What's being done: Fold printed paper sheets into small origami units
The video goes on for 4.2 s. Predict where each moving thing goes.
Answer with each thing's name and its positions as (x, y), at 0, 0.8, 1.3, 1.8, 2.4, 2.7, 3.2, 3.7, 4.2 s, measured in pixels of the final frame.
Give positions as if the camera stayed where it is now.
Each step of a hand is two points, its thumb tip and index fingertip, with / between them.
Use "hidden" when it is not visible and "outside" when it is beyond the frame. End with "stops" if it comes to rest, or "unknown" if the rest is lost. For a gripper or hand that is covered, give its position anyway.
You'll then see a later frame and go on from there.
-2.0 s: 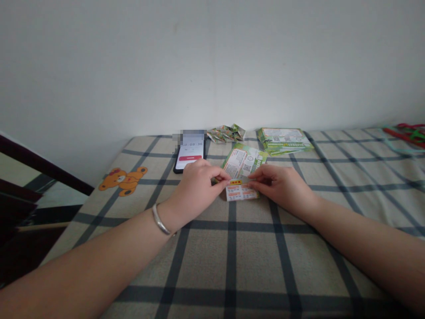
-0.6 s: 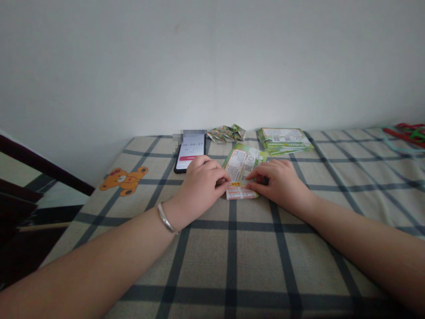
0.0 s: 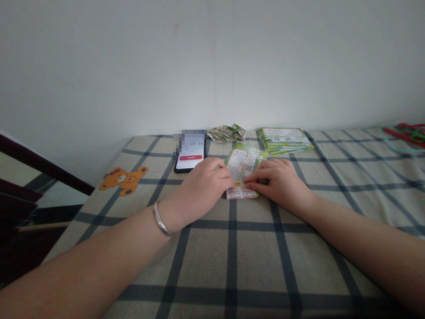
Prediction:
folded printed paper sheet: (242, 190) (241, 190) (234, 188) (235, 189) (234, 190) (233, 189) (232, 189) (235, 191) (240, 192)
left hand: (231, 186)/(233, 189) (220, 199)/(234, 196) (218, 203)/(231, 198) (210, 205)/(228, 205) (214, 206)/(228, 208) (218, 205)/(225, 207) unknown
right hand: (247, 185)/(246, 184) (250, 178)/(247, 180) (245, 203)/(232, 199) (245, 205)/(232, 201) (245, 205)/(234, 202) (244, 207)/(232, 200) (241, 205)/(230, 201) (247, 203)/(238, 204) (262, 201)/(256, 208)

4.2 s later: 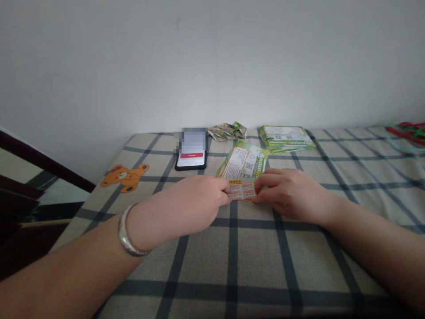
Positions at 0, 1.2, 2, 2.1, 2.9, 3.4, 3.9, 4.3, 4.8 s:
folded printed paper sheet: (242, 190) (244, 190) (244, 190) (243, 185) (242, 178) (242, 180) (243, 181) (245, 182) (246, 183)
left hand: (219, 201)/(231, 209) (230, 193)/(228, 191) (236, 189)/(243, 179) (237, 189)/(245, 178) (237, 190)/(237, 177) (234, 184)/(238, 175) (234, 188)/(238, 183) (236, 191)/(243, 191) (237, 194)/(246, 196)
right hand: (263, 199)/(258, 206) (259, 191)/(250, 183) (259, 184)/(255, 181) (261, 181)/(257, 181) (257, 190)/(249, 184) (257, 197)/(246, 194) (262, 196)/(251, 194) (266, 193)/(252, 192) (262, 193)/(255, 194)

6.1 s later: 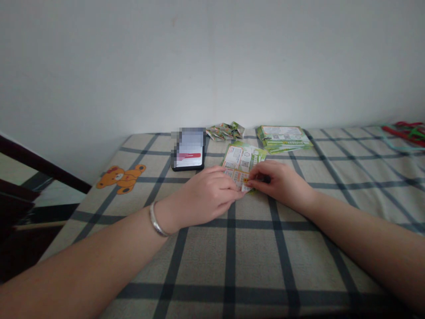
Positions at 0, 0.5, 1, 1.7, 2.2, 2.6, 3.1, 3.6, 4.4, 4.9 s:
right hand: (249, 182)/(251, 183) (252, 189)/(248, 187) (252, 188)/(247, 186) (252, 187)/(247, 183) (252, 186)/(245, 183) (252, 186)/(242, 183) (253, 186)/(245, 184) (252, 194)/(248, 195) (254, 196)/(248, 196) (259, 189)/(257, 190)

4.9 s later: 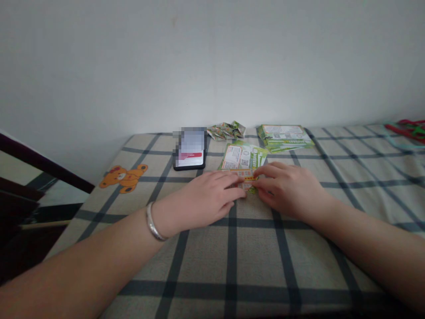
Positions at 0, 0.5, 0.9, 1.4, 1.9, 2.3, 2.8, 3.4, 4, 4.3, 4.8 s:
left hand: (233, 202)/(243, 196) (232, 202)/(244, 196) (233, 202)/(247, 198) (232, 198)/(246, 199) (234, 200)/(243, 199) (236, 198)/(244, 194) (237, 196)/(232, 191) (231, 188)/(233, 187) (223, 189)/(229, 189) (233, 194)/(237, 187) (229, 177)/(231, 169)
right hand: (260, 188)/(258, 189) (265, 182)/(265, 186) (265, 179)/(266, 183) (263, 176)/(267, 180) (264, 178)/(262, 180) (263, 177)/(265, 181) (256, 189)/(255, 188) (250, 198)/(248, 185) (257, 189)/(248, 181) (257, 185)/(252, 181) (258, 178)/(257, 176)

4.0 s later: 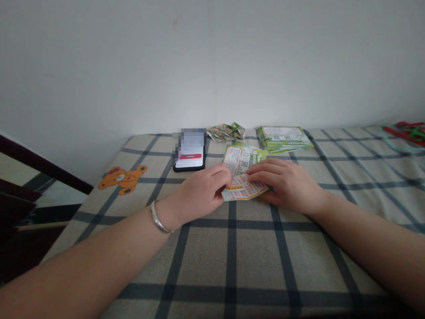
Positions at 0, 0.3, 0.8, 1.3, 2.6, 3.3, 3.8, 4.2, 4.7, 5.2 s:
left hand: (223, 190)/(229, 191) (233, 196)/(237, 189) (229, 179)/(231, 171) (225, 178)/(234, 163) (233, 195)/(241, 192) (232, 195)/(243, 195) (229, 194)/(241, 197) (229, 192)/(244, 190) (230, 197)/(243, 194) (229, 197)/(243, 194)
right hand: (257, 191)/(248, 183) (257, 187)/(252, 183) (258, 180)/(256, 178) (254, 180)/(253, 171) (263, 190)/(254, 189) (254, 183)/(252, 183) (246, 179)/(250, 181) (245, 179)/(248, 180) (250, 181)/(250, 178) (252, 184)/(246, 183)

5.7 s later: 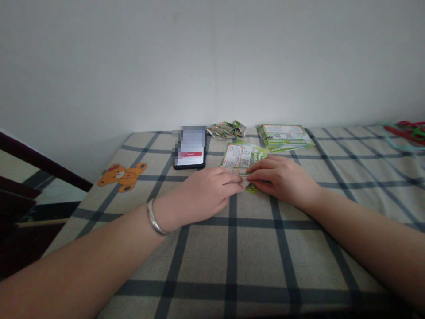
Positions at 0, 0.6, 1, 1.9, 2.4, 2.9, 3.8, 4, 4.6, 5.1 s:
left hand: (231, 193)/(245, 190) (232, 198)/(242, 193) (232, 196)/(239, 193) (230, 198)/(237, 195) (230, 197)/(239, 195) (230, 197)/(240, 196) (229, 190)/(240, 188) (230, 194)/(246, 191) (232, 189)/(239, 185) (230, 186)/(236, 181)
right hand: (253, 182)/(248, 182) (253, 182)/(248, 182) (253, 184)/(247, 184) (252, 189)/(249, 189) (260, 182)/(259, 186) (264, 179)/(265, 184) (261, 175)/(258, 172) (258, 178)/(253, 171) (256, 181)/(249, 174) (257, 187)/(248, 185)

